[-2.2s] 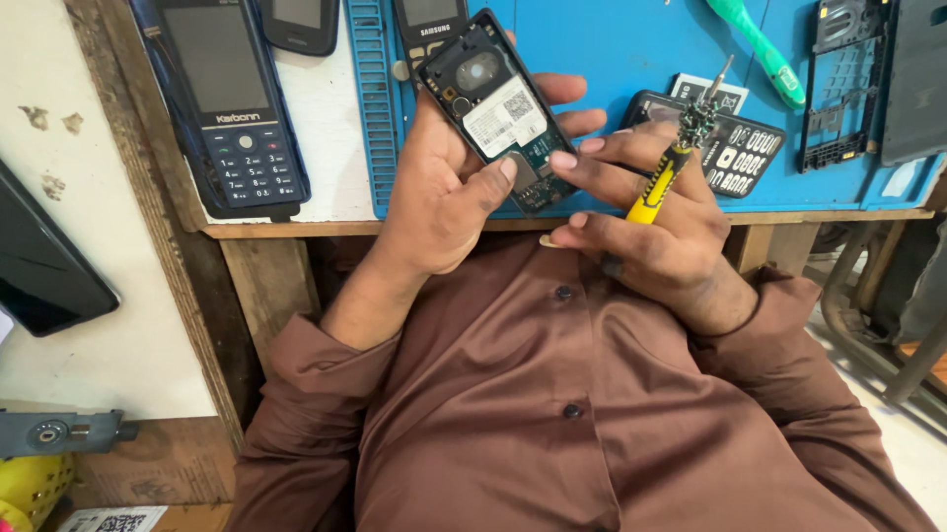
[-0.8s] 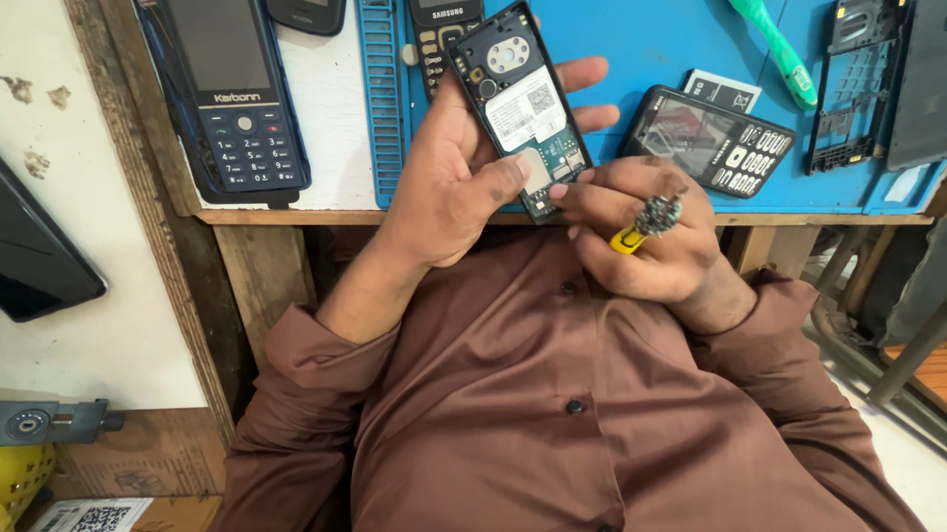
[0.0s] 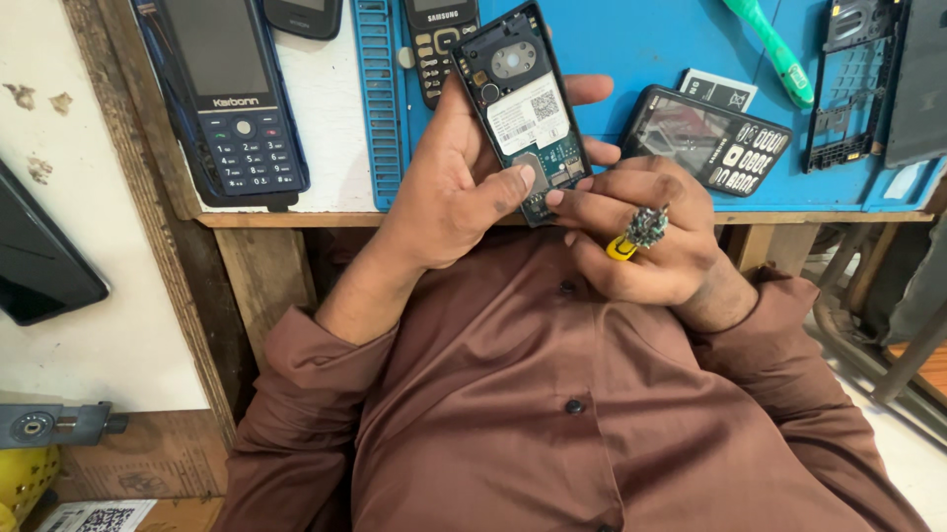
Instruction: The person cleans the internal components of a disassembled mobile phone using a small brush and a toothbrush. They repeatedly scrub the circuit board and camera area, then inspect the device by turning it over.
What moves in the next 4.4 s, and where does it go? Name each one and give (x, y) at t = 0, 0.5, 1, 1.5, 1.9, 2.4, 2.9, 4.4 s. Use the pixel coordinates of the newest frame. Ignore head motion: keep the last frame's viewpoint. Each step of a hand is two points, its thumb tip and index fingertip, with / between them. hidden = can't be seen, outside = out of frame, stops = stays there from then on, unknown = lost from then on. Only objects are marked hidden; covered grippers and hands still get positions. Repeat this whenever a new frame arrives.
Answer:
disassembled black keypad phone: (524, 114) (530, 117) (533, 124) (527, 116) (524, 114) (520, 107) (531, 100) (556, 109)
yellow and black screwdriver: (630, 241) (696, 160) (702, 141) (696, 168) (627, 190) (619, 178) (651, 173) (648, 204)
left hand: (535, 166)/(527, 65) (540, 169)/(529, 64) (531, 179)/(540, 80) (536, 167)/(536, 71) (535, 164)/(531, 77) (535, 164)/(529, 70) (538, 162)/(546, 70) (562, 187)/(572, 93)
right hand: (569, 215)/(582, 240) (559, 214)/(616, 192) (568, 188)/(620, 184) (576, 205)/(615, 203) (551, 212)/(586, 223) (552, 204)/(580, 217) (569, 198)/(596, 211) (585, 208)/(630, 224)

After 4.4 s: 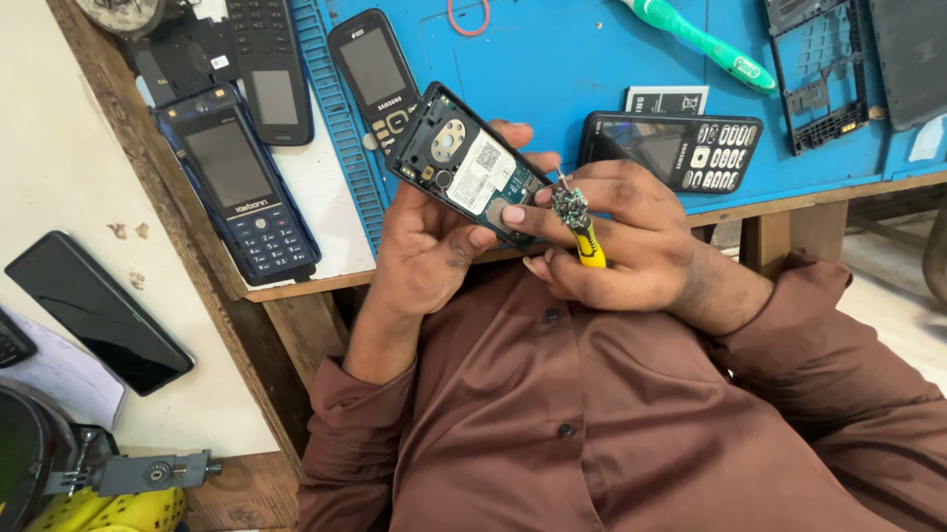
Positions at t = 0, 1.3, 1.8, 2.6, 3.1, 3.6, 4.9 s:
disassembled black keypad phone: (473, 167) (469, 170) (460, 186) (493, 199) (492, 191) (492, 196) (506, 203)
yellow and black screwdriver: (583, 233) (565, 220) (564, 234) (610, 154) (610, 128) (615, 120) (621, 123)
left hand: (487, 236)/(489, 148) (489, 243)/(473, 142) (495, 258)/(451, 116) (461, 201)/(476, 164) (453, 201)/(475, 179) (455, 209)/(468, 155) (470, 211)/(476, 144)
right hand: (528, 244)/(564, 256) (563, 252)/(535, 242) (510, 281)/(530, 260) (566, 249)/(594, 215) (594, 224)/(622, 196) (600, 207)/(628, 185) (609, 189)/(630, 168)

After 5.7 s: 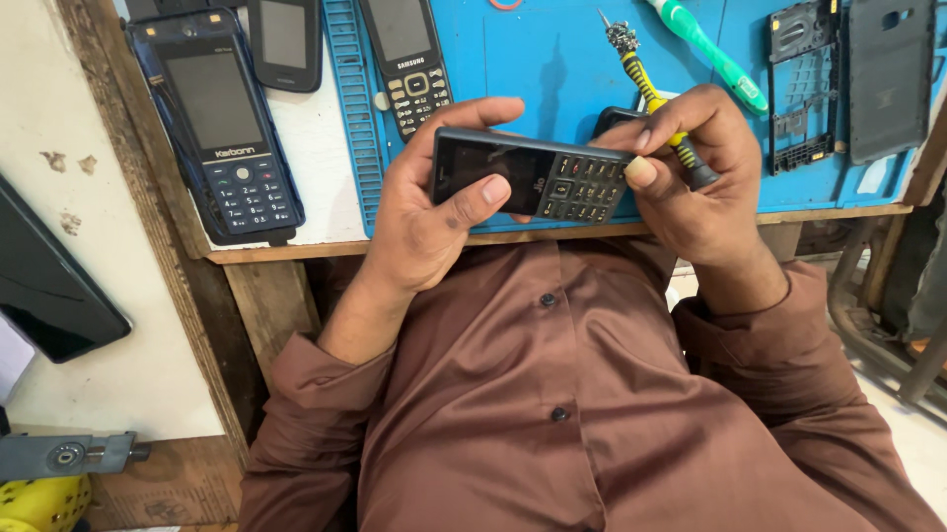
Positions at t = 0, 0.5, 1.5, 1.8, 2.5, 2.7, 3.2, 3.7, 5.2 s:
disassembled black keypad phone: (533, 176) (535, 177) (528, 160) (527, 162) (487, 170) (484, 166) (485, 180) (473, 188) (448, 190)
yellow and black screwdriver: (656, 100) (656, 102) (652, 102) (655, 103) (768, 90) (723, 108) (662, 67) (652, 65) (641, 53)
left hand: (503, 184)/(509, 107) (507, 191)/(515, 125) (515, 181)/(527, 151) (510, 180)/(522, 137) (451, 181)/(472, 139) (447, 166)/(474, 120) (447, 146)/(499, 95) (444, 170)/(498, 110) (419, 162)/(487, 112)
right hand: (637, 168)/(654, 150) (639, 165)/(657, 149) (631, 162)/(653, 144) (634, 154)/(650, 143) (841, 149)/(797, 50) (796, 125)/(744, 64) (681, 87)/(708, 56) (665, 80)/(689, 58) (704, 75)/(691, 69)

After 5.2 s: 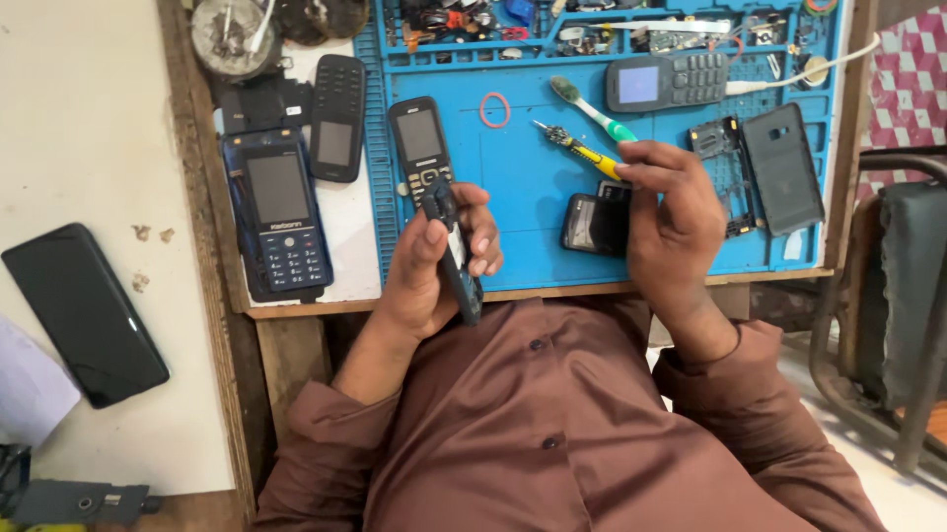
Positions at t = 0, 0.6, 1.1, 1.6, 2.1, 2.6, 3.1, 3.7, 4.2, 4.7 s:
disassembled black keypad phone: (453, 251) (460, 254) (463, 249) (454, 263) (447, 264) (449, 265) (439, 251) (429, 243) (447, 236) (475, 227)
yellow and black screwdriver: (599, 161) (572, 149) (547, 168) (554, 161) stops
left hand: (432, 228)/(482, 198) (431, 237)/(488, 208) (428, 230)/(490, 208) (440, 237)/(498, 212) (444, 238)/(498, 218) (446, 236)/(495, 216) (411, 207)/(488, 200) (381, 191)/(484, 186) (389, 183)/(490, 159) (441, 190)/(493, 171)
right hand: (637, 173)/(625, 169) (604, 200)/(593, 175) (587, 221)/(572, 195) (576, 209)/(584, 195) (562, 213)/(558, 186) (556, 216)/(552, 195) (567, 208)/(561, 186) stops

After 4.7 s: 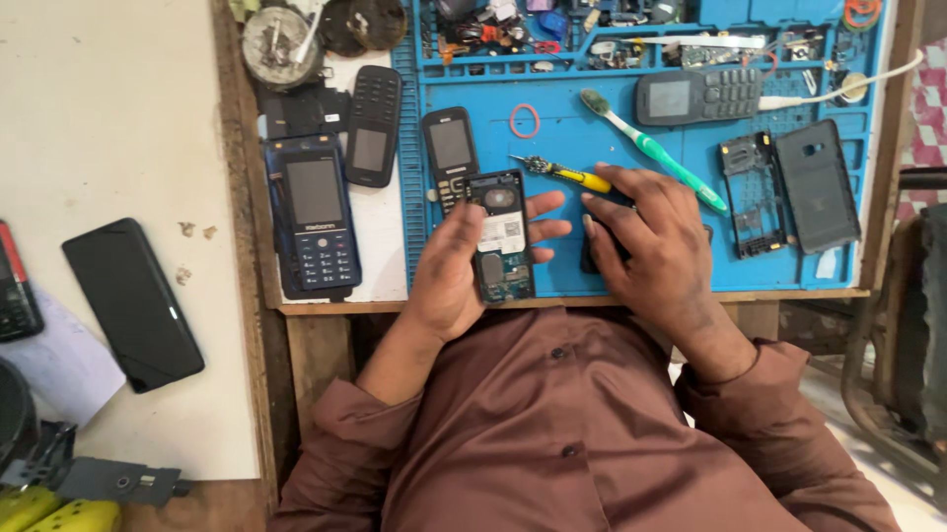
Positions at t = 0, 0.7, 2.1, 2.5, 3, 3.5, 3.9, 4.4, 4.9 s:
disassembled black keypad phone: (502, 238) (511, 237) (522, 238) stops
left hand: (471, 201)/(521, 185) (521, 243)/(522, 180) (532, 248)/(530, 203) (531, 248)/(535, 204) (533, 251)/(536, 207) (540, 244)/(536, 196) (540, 244)/(540, 193) (534, 246)/(540, 195) (532, 245)/(538, 197)
right hand: (591, 223)/(589, 199) (591, 220)/(589, 196) (613, 217)/(619, 189) (616, 216)/(622, 188) (617, 223)/(622, 192) (619, 228)/(624, 203) (610, 231)/(612, 200) (603, 230)/(601, 201) (601, 229)/(601, 200)

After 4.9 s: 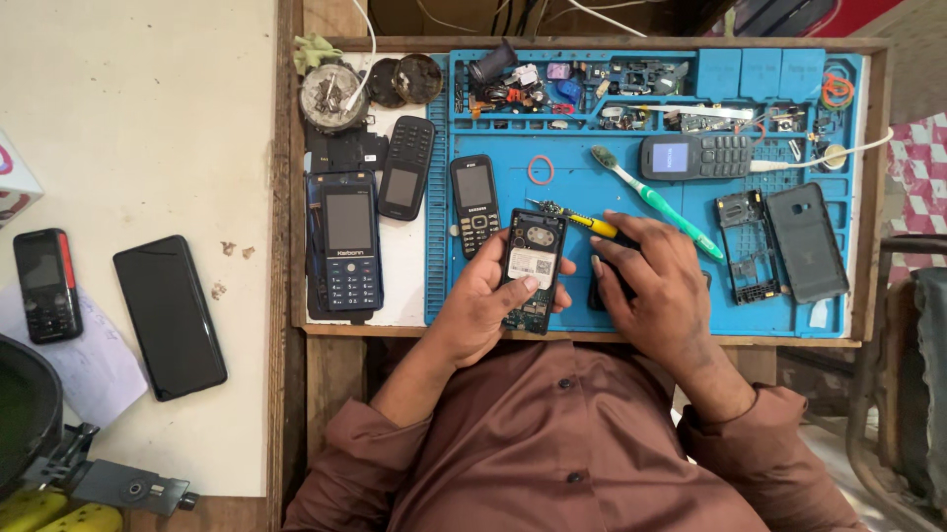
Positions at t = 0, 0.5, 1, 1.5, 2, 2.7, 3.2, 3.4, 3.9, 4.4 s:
green and white toothbrush: (657, 201) (657, 201) (657, 201) (654, 199) (652, 220) (630, 252) (638, 240) (599, 265) (606, 257) (616, 249)
left hand: (536, 277)/(543, 237) (537, 275)/(543, 234) (539, 276)/(544, 236) (538, 278)/(546, 227) (527, 273)/(542, 225) (540, 272)/(547, 224) (541, 270)/(550, 226) (541, 269)/(548, 223) (540, 271)/(541, 222) (541, 275)/(547, 212)
right hand: (599, 266)/(599, 241) (600, 265)/(599, 239) (600, 263)/(599, 238) (657, 224)/(664, 195) (642, 243)/(643, 205) (630, 244)/(615, 231) (630, 234)/(623, 218) (610, 264)/(601, 248) (604, 263)/(606, 246) (613, 250)/(616, 232)

